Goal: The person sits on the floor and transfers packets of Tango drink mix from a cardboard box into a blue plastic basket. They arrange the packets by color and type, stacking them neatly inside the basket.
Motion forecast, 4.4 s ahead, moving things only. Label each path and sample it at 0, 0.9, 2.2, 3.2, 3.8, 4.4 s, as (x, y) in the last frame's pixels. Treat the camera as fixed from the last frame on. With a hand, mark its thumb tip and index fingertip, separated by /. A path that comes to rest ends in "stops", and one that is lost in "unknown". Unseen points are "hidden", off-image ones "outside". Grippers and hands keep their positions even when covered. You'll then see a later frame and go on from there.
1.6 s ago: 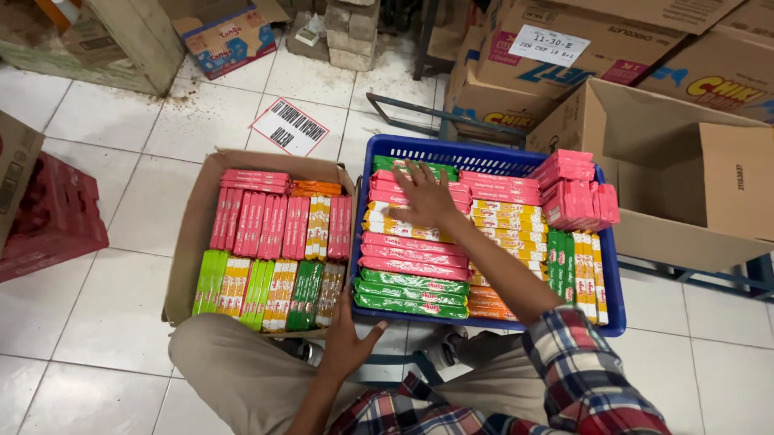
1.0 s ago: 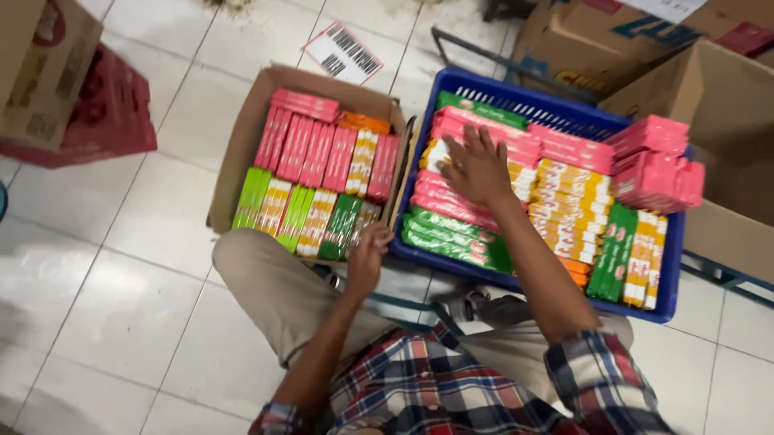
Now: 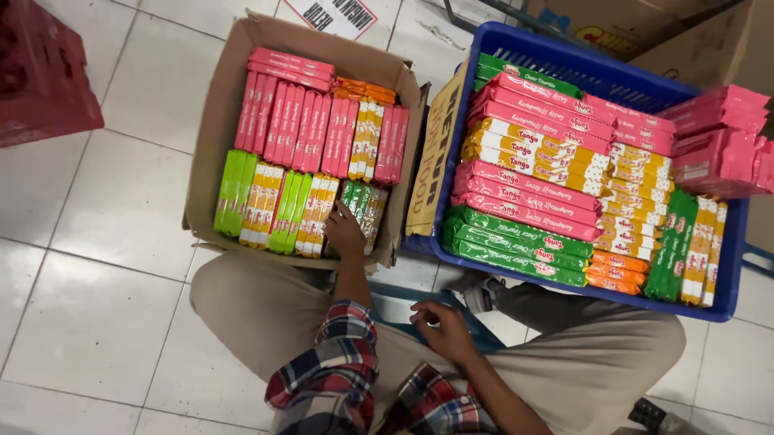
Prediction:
dark green Tango packet bunch: (353, 203) (404, 230) (561, 55) (559, 72) stops
left hand: (353, 225)/(335, 200) (367, 228)/(367, 213) (485, 240)/(450, 198) (489, 244)/(455, 201) (367, 204)/(362, 195) (336, 226)/(312, 211)
right hand: (416, 316)/(411, 309) (454, 302)/(459, 287) (559, 95)/(584, 34) (550, 100)/(559, 63) (435, 268)/(437, 250) (412, 287)/(422, 256)

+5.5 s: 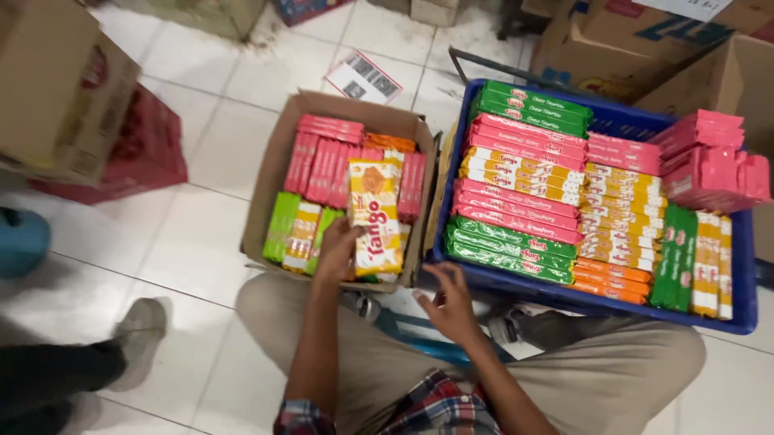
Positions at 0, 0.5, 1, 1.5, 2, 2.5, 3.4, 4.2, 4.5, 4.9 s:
yellow-white Tango packet bunch: (375, 217) (515, 261) (667, 239) (598, 272) (618, 283) (636, 291) stops
lime green Tango packet bunch: (324, 236) (324, 236) (324, 236) (324, 236) (324, 236) (324, 236) (328, 231) (331, 228) (344, 229) (426, 237)
left hand: (372, 229)/(363, 221) (489, 284)/(478, 243) (428, 243)/(428, 233) (435, 251)/(426, 239) (435, 251)/(425, 240) (444, 259)/(434, 243) (338, 260)/(312, 246) (342, 251)/(312, 239) (344, 230)/(331, 230) (413, 257)/(406, 229)
right hand: (418, 294)/(424, 266) (524, 274)/(552, 223) (664, 277)/(696, 219) (601, 298)/(602, 252) (582, 305)/(597, 263) (533, 275)/(541, 254) (437, 289)/(445, 260) (430, 291)/(440, 260) (430, 292)/(439, 261) (449, 289)/(477, 228)

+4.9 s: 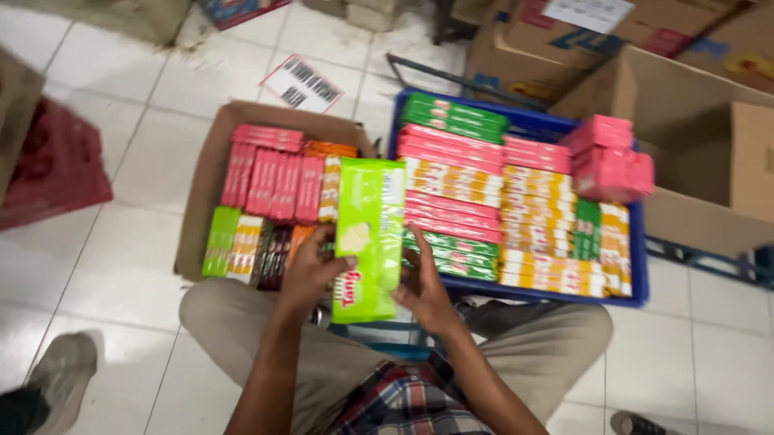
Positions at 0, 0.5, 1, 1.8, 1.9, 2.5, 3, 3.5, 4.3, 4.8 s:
lime green Tango packet bunch: (368, 239) (481, 190) (485, 192) (475, 201) stops
yellow-white Tango packet bunch: (246, 247) (246, 247) (246, 247) (247, 237) (249, 235) (251, 236) (294, 218) (453, 237) (516, 160) (501, 162)
left hand: (354, 262)/(347, 233) (401, 251)/(388, 233) (336, 273)/(327, 260) (264, 259)/(237, 248) (261, 258)/(236, 245) (272, 249)/(239, 250) (291, 225)/(288, 225) (440, 263)/(425, 226) (369, 274)/(366, 266) (327, 255)/(319, 246)
right hand: (390, 290)/(414, 229) (483, 194)/(510, 162) (439, 241)/(465, 203) (356, 278)/(354, 264) (355, 277)/(355, 265) (348, 276)/(348, 263) (343, 283)/(349, 250) (458, 249)/(484, 185) (535, 147)/(546, 113) (370, 265)/(368, 244)

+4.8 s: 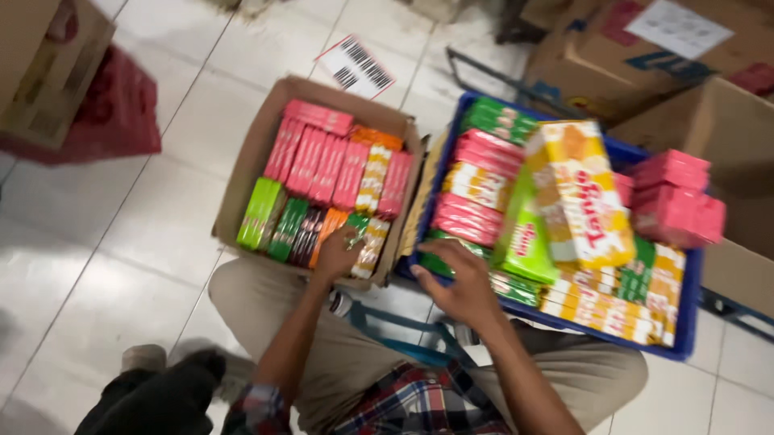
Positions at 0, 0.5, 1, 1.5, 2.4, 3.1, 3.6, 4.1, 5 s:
lime green Tango packet bunch: (261, 214) (267, 195) (273, 198) (296, 185) (689, 314) (669, 260) stops
left hand: (364, 244)/(356, 233) (274, 223)/(255, 212) (283, 215)/(257, 202) (306, 188)/(287, 188) (466, 303)/(470, 284) (445, 312)/(449, 299) (404, 269)/(406, 274) (371, 226)/(365, 223) (361, 215)/(364, 210)
right hand: (418, 270)/(421, 249) (383, 242)/(388, 245) (386, 241)/(391, 244) (389, 251)/(391, 244) (687, 349)/(724, 322) (662, 267)/(706, 280) (555, 288)/(558, 292) (414, 284)/(418, 270) (426, 287)/(419, 284)

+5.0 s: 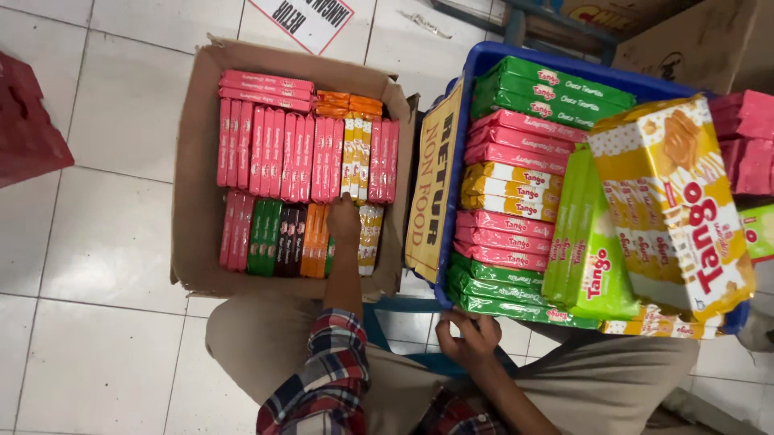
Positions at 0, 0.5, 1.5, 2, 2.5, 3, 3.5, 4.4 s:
yellow-white Tango packet bunch: (356, 157) (349, 212) (360, 254) (593, 413) outside outside outside outside
left hand: (345, 208)/(347, 201) (344, 248)/(322, 228) (364, 263)/(345, 255) outside/(500, 342) (518, 378)/(522, 353) (513, 371)/(509, 349) (470, 349)/(471, 333) (376, 209)/(368, 201)
right hand: (453, 315)/(444, 315) (439, 309)/(438, 312) (432, 318)/(437, 305) outside/(656, 360) outside outside outside/(772, 309) (451, 315)/(463, 305)

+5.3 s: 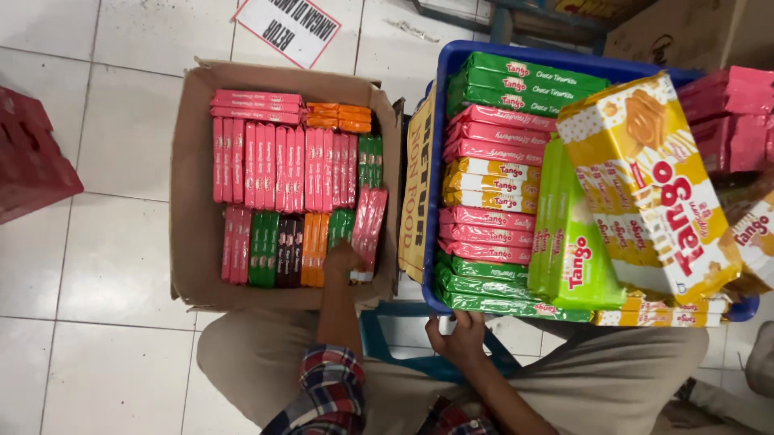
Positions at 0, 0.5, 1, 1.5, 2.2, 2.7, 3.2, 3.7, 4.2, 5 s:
pink Tango packet bunch: (368, 227) (358, 231) (350, 284) (585, 362) outside outside outside stops
pink Tango packet bunch: (318, 169) (318, 169) (318, 169) (318, 169) (318, 169) (318, 169) (318, 169) (318, 169) (316, 157) (349, 234)
left hand: (364, 257)/(341, 238) (374, 240)/(347, 217) (353, 319)/(324, 272) (563, 433)/(538, 355) (544, 404)/(539, 372) (513, 385)/(506, 356) (385, 273)/(379, 261) (340, 218)/(318, 198) (334, 195)/(315, 164) (341, 261)/(314, 225)
right hand: (435, 317)/(451, 320) (432, 306)/(445, 293) (437, 354)/(446, 311) (617, 406)/(639, 341) outside outside (496, 346)/(494, 347) (400, 327)/(402, 324) (388, 318)/(393, 315) (407, 368)/(407, 341)

